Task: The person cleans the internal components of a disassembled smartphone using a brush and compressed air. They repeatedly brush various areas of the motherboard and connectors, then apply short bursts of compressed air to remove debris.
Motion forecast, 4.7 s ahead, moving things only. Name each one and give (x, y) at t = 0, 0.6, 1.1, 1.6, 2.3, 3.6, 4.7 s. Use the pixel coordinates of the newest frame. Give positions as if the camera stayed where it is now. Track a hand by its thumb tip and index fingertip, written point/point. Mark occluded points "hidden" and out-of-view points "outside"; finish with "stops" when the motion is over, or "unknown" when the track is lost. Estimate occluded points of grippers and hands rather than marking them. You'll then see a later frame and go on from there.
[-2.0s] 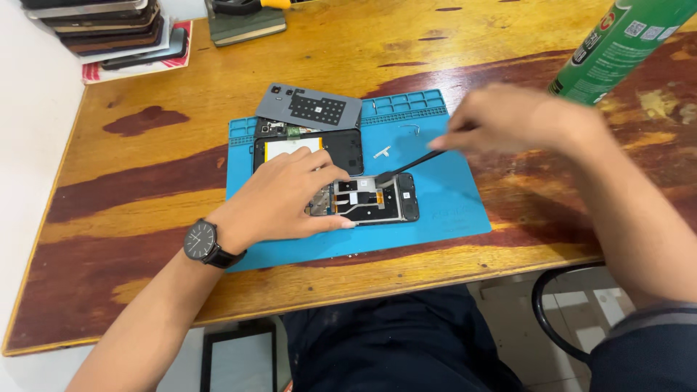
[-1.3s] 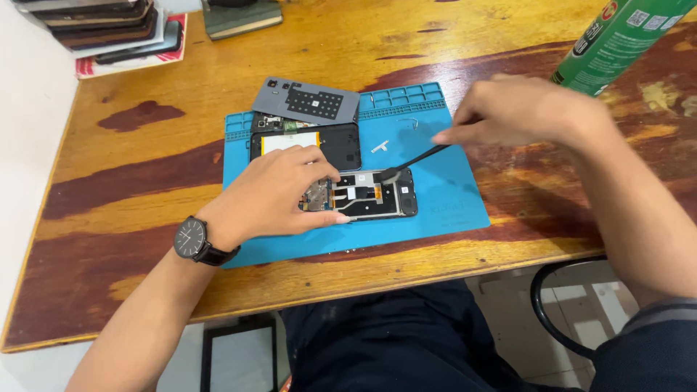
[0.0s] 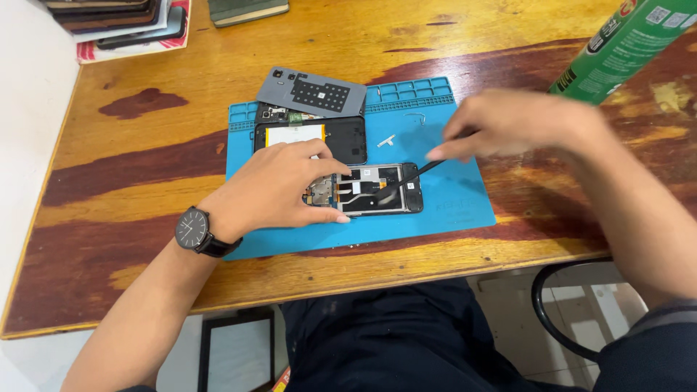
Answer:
black cleaning brush: (427, 168) (418, 172) (394, 187) (412, 173) (393, 163) (391, 158) (433, 133)
left hand: (344, 223)/(347, 174) (343, 225)/(336, 183) (342, 225)/(326, 186) (343, 225)/(328, 189) (342, 226)/(322, 179) (334, 229)/(293, 182) (342, 231)/(307, 182)
right hand: (418, 171)/(449, 171) (414, 174)/(442, 169) (408, 178)/(424, 161) (429, 166)/(448, 157) (408, 157)/(433, 152) (409, 152)/(434, 154) (438, 129)/(471, 137)

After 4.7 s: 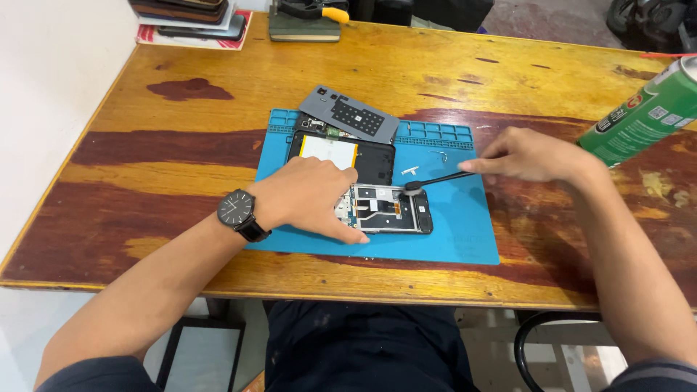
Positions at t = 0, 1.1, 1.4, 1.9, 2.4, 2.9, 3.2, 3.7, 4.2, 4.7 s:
black cleaning brush: (451, 176) (442, 173) (443, 171) (437, 199) (456, 170) (440, 200) (431, 200) (447, 178) (441, 185) (420, 201)
left hand: (359, 245)/(332, 194) (357, 246)/(341, 195) (354, 241)/(351, 186) stops
right hand: (457, 173)/(483, 187) (447, 169)/(465, 167) (458, 156)/(468, 145) (449, 173)/(458, 159) (464, 149)/(480, 142) (453, 165)/(469, 154) (451, 167)/(471, 162) (459, 157)/(474, 151) (449, 162)/(467, 157) (444, 164)/(461, 160)

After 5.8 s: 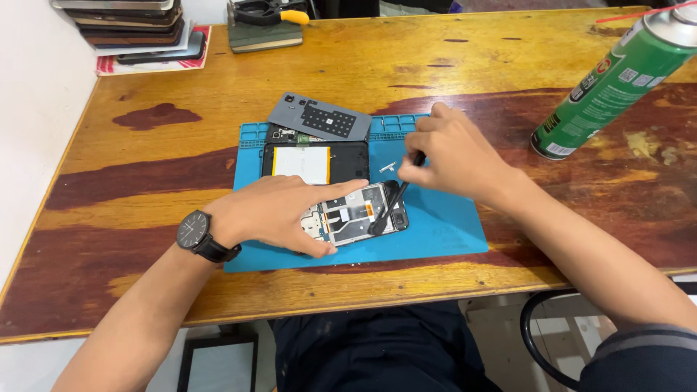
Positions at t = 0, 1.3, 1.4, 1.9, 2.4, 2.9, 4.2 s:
black cleaning brush: (399, 194) (403, 186) (409, 168) (410, 170) (405, 171) (412, 167) (377, 181)
right hand: (414, 155)/(426, 148) (413, 147)/(426, 142) (414, 141)/(427, 138) (415, 148)/(433, 142) (410, 146)/(447, 145) (412, 149)/(450, 150) (377, 158)/(408, 164)

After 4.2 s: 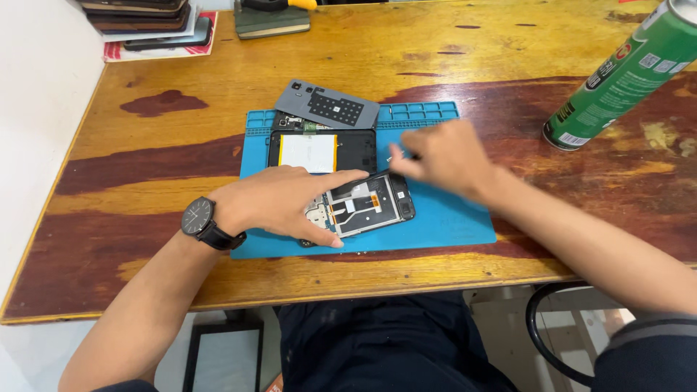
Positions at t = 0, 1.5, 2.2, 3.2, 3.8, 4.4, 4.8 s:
black cleaning brush: (386, 172) (401, 184) (394, 197) (397, 197) (429, 183) (409, 171) (417, 166)
opened smartphone chassis with exposed motherboard and flex cables: (355, 208) (354, 209) (356, 203) (360, 205) (362, 203) (339, 182) (338, 182)
left hand: (333, 248)/(368, 173) (333, 249)/(368, 173) (335, 244)/(376, 168) (338, 245)/(380, 167) (337, 241)/(379, 164) (322, 218)/(350, 144) (320, 218)/(348, 145)
right hand: (386, 148)/(418, 155) (408, 162)/(446, 157) (399, 170)/(429, 170) (408, 164)/(445, 159) (424, 163)/(467, 149) (413, 148)/(456, 151) (430, 139)/(467, 144)

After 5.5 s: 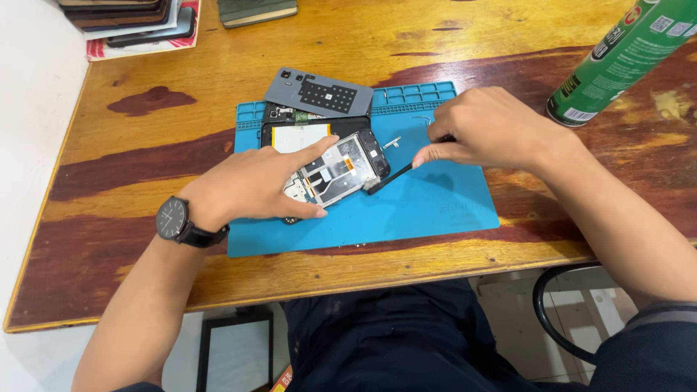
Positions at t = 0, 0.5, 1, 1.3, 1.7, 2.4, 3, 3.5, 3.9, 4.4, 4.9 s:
black cleaning brush: (408, 168) (411, 154) (386, 138) (396, 149) (402, 162) (403, 158) (387, 145) (397, 166) (397, 157) (379, 152) (393, 162)
right hand: (419, 169)/(452, 144) (426, 154)/(454, 142) (419, 145)/(393, 132) (442, 154)/(387, 146) (436, 158)/(390, 154) (429, 158)/(393, 153) (427, 156)/(391, 149) (422, 167)/(385, 161) (423, 160)/(387, 154) (418, 159)/(376, 148) (427, 165)/(388, 159)

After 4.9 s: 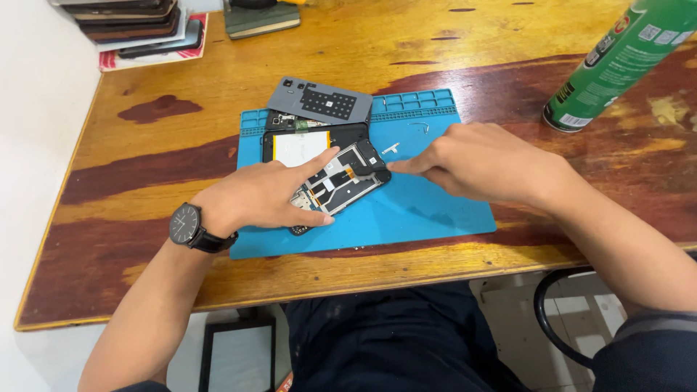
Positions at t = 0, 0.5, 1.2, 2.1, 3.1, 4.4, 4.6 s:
black cleaning brush: (394, 168) (398, 160) (392, 156) (365, 163) (364, 164) (353, 182) (356, 173)
left hand: (331, 226)/(338, 146) (331, 228)/(338, 150) (330, 228)/(336, 151) (328, 226)/(317, 140) (329, 232)/(308, 133) (328, 233)/(309, 137) (330, 234)/(311, 138)
right hand: (427, 171)/(389, 165) (424, 166)/(392, 158) (420, 161)/(390, 152) (392, 175)/(355, 164) (388, 184)/(350, 170) (381, 194)/(350, 175) (381, 193)/(352, 173)

